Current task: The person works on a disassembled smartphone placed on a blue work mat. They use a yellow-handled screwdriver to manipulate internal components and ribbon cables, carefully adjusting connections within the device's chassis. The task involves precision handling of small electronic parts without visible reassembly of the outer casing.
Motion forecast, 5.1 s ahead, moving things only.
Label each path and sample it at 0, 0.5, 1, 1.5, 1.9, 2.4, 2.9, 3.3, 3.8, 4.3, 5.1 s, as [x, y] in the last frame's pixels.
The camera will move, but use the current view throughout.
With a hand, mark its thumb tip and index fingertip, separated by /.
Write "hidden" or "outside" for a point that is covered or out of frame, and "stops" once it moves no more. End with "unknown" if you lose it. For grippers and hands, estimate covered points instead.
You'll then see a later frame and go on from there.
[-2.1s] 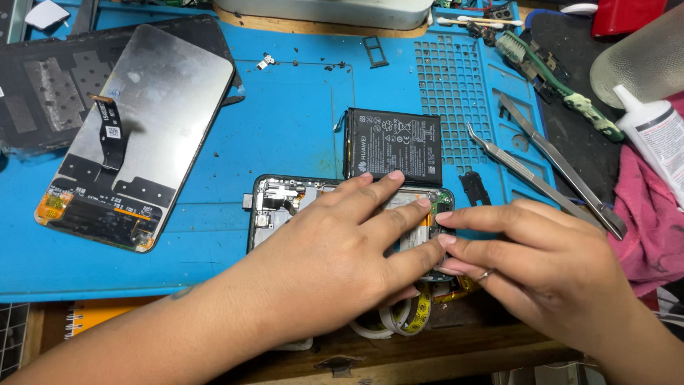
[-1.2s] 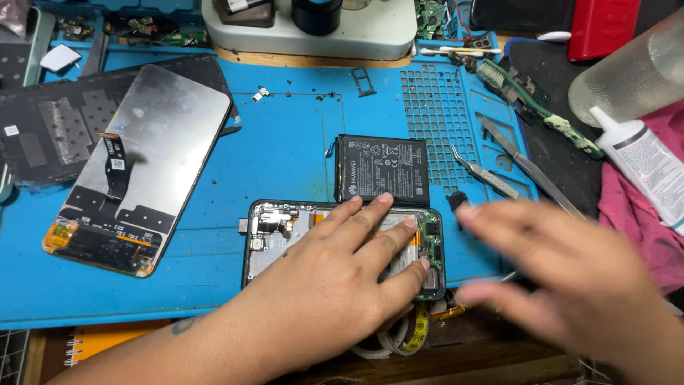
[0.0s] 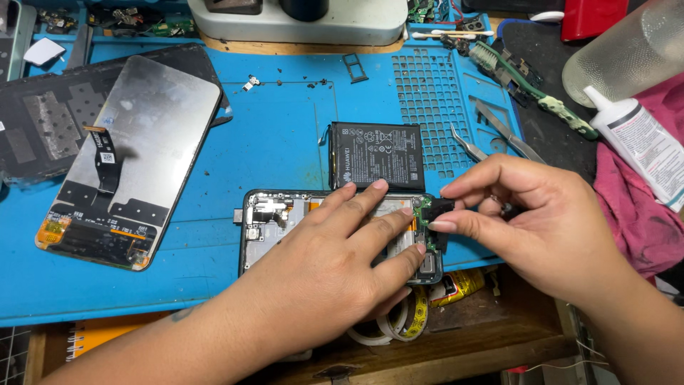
open smartphone chassis: [341, 237] [343, 238] [343, 237] [341, 237] [339, 239] [340, 242] [340, 241] [345, 247] [332, 265] [320, 267] [323, 264]
black screwdriver with yellow cap: [510, 212] [497, 208] [478, 232] [458, 257] [479, 246] [464, 257] [496, 217] [489, 227] [522, 268] [511, 281] [509, 273]
small black plastic board cover: [438, 217] [432, 216] [429, 216] [423, 212] [424, 212] [427, 216] [426, 214] [442, 222] [444, 256] hidden hidden
left hand: [392, 284]/[419, 245] [388, 282]/[418, 245] [391, 281]/[418, 246] [392, 285]/[407, 254] [395, 291]/[407, 263] [400, 296]/[406, 265] [396, 283]/[417, 244] [411, 294]/[439, 235] [429, 293]/[407, 272] [411, 287]/[395, 290] [418, 275]/[400, 271]
right hand: [450, 224]/[447, 199] [437, 231]/[441, 204] [430, 231]/[436, 194] [439, 252]/[429, 213] [444, 314]/[439, 204] [436, 308]/[432, 210] [440, 234]/[430, 190] [441, 248]/[441, 212] [453, 280]/[453, 242] [450, 275]/[440, 254] [447, 268]/[445, 239]

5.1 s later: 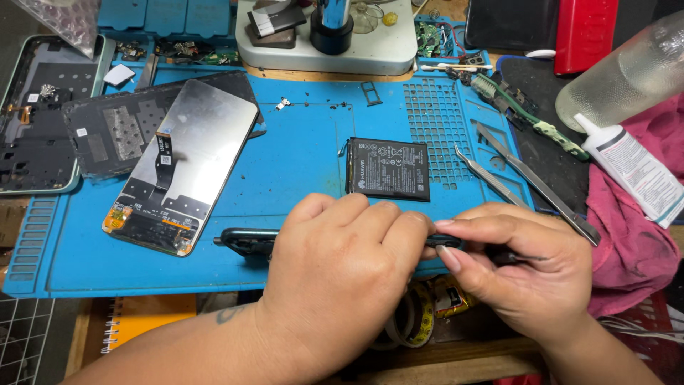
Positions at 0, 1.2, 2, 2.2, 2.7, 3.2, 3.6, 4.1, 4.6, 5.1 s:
open smartphone chassis: [340, 243] [337, 244] [336, 231] [340, 213] [332, 227] [335, 227] [337, 224] [337, 228] [337, 235] [328, 242]
black screwdriver with yellow cap: [502, 256] [495, 253] [499, 250] [514, 230] [531, 221] [474, 287] [464, 287] [493, 272] [514, 274] [605, 194]
small black plastic board cover: hidden hidden hidden [434, 208] [415, 209] [410, 206] [413, 200] [415, 200] [417, 215] [405, 218]
left hand: [420, 248]/[405, 243] [416, 254]/[402, 255] [419, 237]/[405, 235] [431, 211]/[417, 189] [413, 207]/[393, 191] [407, 212]/[399, 187] [384, 255]/[406, 215] [394, 259]/[408, 215] [382, 277]/[407, 231] [381, 277]/[395, 238]
right hand: [448, 254]/[446, 226] [443, 264]/[451, 241] [454, 245]/[452, 219] [481, 227]/[467, 187] [526, 217]/[506, 195] [444, 275]/[438, 247] [442, 275]/[433, 238] [453, 255]/[449, 219] [467, 293]/[435, 255] [556, 171]/[553, 125]

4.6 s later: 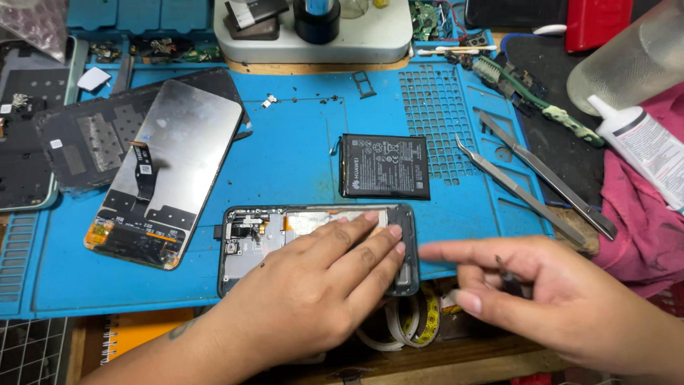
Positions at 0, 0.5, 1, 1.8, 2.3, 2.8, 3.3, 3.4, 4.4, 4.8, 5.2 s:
black screwdriver with yellow cap: [511, 280] [607, 194] [480, 198] [459, 42] [447, 52] [505, 53] [423, 95] [418, 98] [404, 100] [436, 222] [424, 248]
small black plastic board cover: [404, 224] [390, 228] [386, 225] [391, 225] [390, 224] [392, 222] [391, 227] [390, 227] [387, 232] [390, 222] [387, 221]
left hand: [368, 293]/[393, 243] [368, 292]/[381, 250] stops
right hand: [462, 302]/[428, 261] [553, 169]/[548, 120] [488, 213]/[488, 136] [433, 66]/outside [421, 76]/outside [473, 81]/outside [415, 112]/[409, 95] [406, 118]/[406, 103] [390, 122]/[398, 106] [436, 236]/[428, 222] [435, 255]/[416, 238]

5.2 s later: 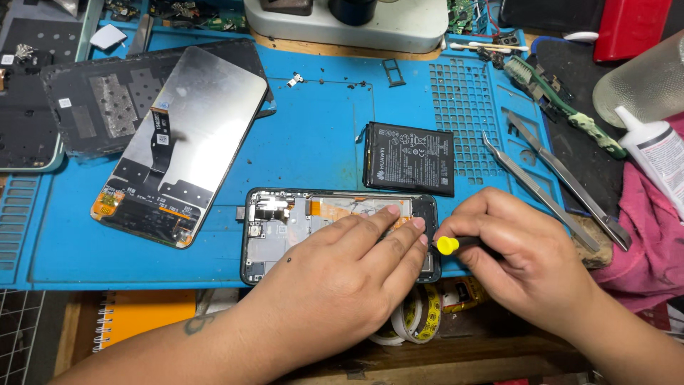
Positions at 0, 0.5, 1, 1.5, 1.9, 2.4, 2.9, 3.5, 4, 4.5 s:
black screwdriver with yellow cap: [453, 245] [454, 276] [598, 278] [535, 247] [507, 242] [484, 240] [495, 256] [460, 261] [464, 257] [452, 261]
right hand: [463, 252]/[447, 234] [461, 256]/[439, 237] [553, 272]/[538, 238] [510, 254]/[553, 214] [469, 261]/[533, 206] [466, 282]/[504, 227] [466, 281]/[515, 234] [466, 289]/[493, 264] [466, 281]/[491, 254] [460, 288]/[475, 265]

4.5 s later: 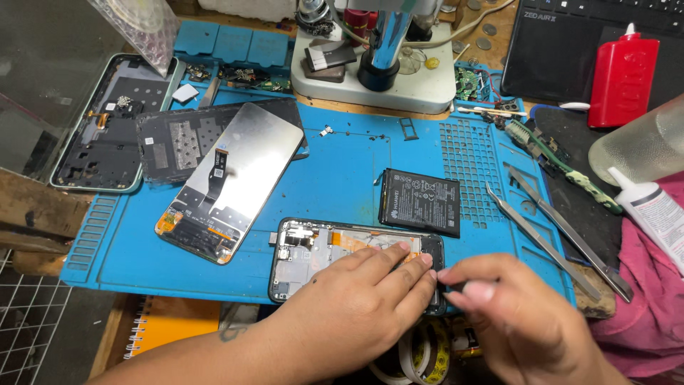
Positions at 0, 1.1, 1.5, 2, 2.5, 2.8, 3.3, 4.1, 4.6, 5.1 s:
open smartphone chassis: [358, 266] [360, 268] [360, 265] [360, 265] [360, 265] [360, 265] [366, 267] [362, 265] [360, 264] [391, 283]
black screwdriver with yellow cap: [460, 287] [494, 284] [593, 285] [578, 273] [529, 275] [513, 290] [636, 184] [498, 99] [529, 134] [459, 202]
small black plastic board cover: [432, 251] [435, 256] [435, 258] [435, 258] [438, 260] [440, 261] [444, 263] [433, 255] [428, 256] [452, 289]
small round magnet: hidden hidden hidden hidden [459, 261] [490, 237] [543, 196] [457, 132] [466, 173] [402, 230]
left hand: [404, 313]/[425, 272] [416, 330]/[433, 275] [363, 63]/[361, 42] [393, 66]/[390, 56] [451, 262]/[439, 258] [451, 265]/[442, 258] [412, 342]/[418, 272] [368, 317]/[381, 278] [362, 312]/[365, 281] [407, 330]/[405, 299]
right hand: [468, 315]/[477, 288] [468, 300]/[516, 271] [519, 274]/[662, 260] [515, 268]/[637, 246] [493, 270]/[587, 263] [478, 281]/[540, 291] [568, 197]/outside [472, 112]/[515, 66] [505, 150]/[561, 85] [435, 224]/[478, 155]

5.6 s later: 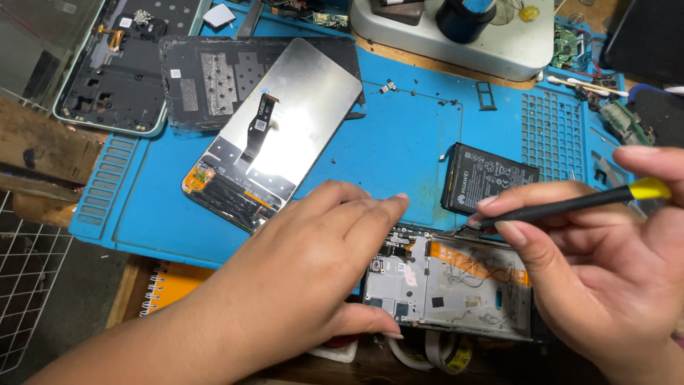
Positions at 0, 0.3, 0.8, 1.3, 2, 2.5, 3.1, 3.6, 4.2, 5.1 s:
open smartphone chassis: [449, 282] [452, 283] [453, 289] [459, 292] [458, 291] [459, 294] [453, 291] [446, 296] [449, 285] [448, 288]
black screwdriver with yellow cap: [561, 206] [567, 235] [555, 252] [579, 272] [591, 269] [590, 285] [567, 293] [523, 307] [457, 274] [480, 287]
small round magnet: [476, 222] [480, 240] [464, 248] hidden hidden hidden hidden hidden hidden hidden
left hand: [390, 330]/[401, 206] [379, 341]/[413, 211] [378, 338]/[438, 200] [381, 323]/[450, 202] [385, 338]/[443, 190] [389, 341]/[448, 195] [392, 344]/[442, 185] [394, 342]/[440, 189] [399, 336]/[435, 182] [398, 341]/[434, 183]
right hand: [520, 225]/[595, 152] [520, 249]/[515, 225] [502, 261]/[499, 237] [546, 272]/[535, 256] [562, 267]/[553, 253] [550, 276]/[546, 255] [507, 275]/[517, 251] [508, 289]/[472, 260] [468, 322]/[466, 276] [484, 325]/[475, 299]

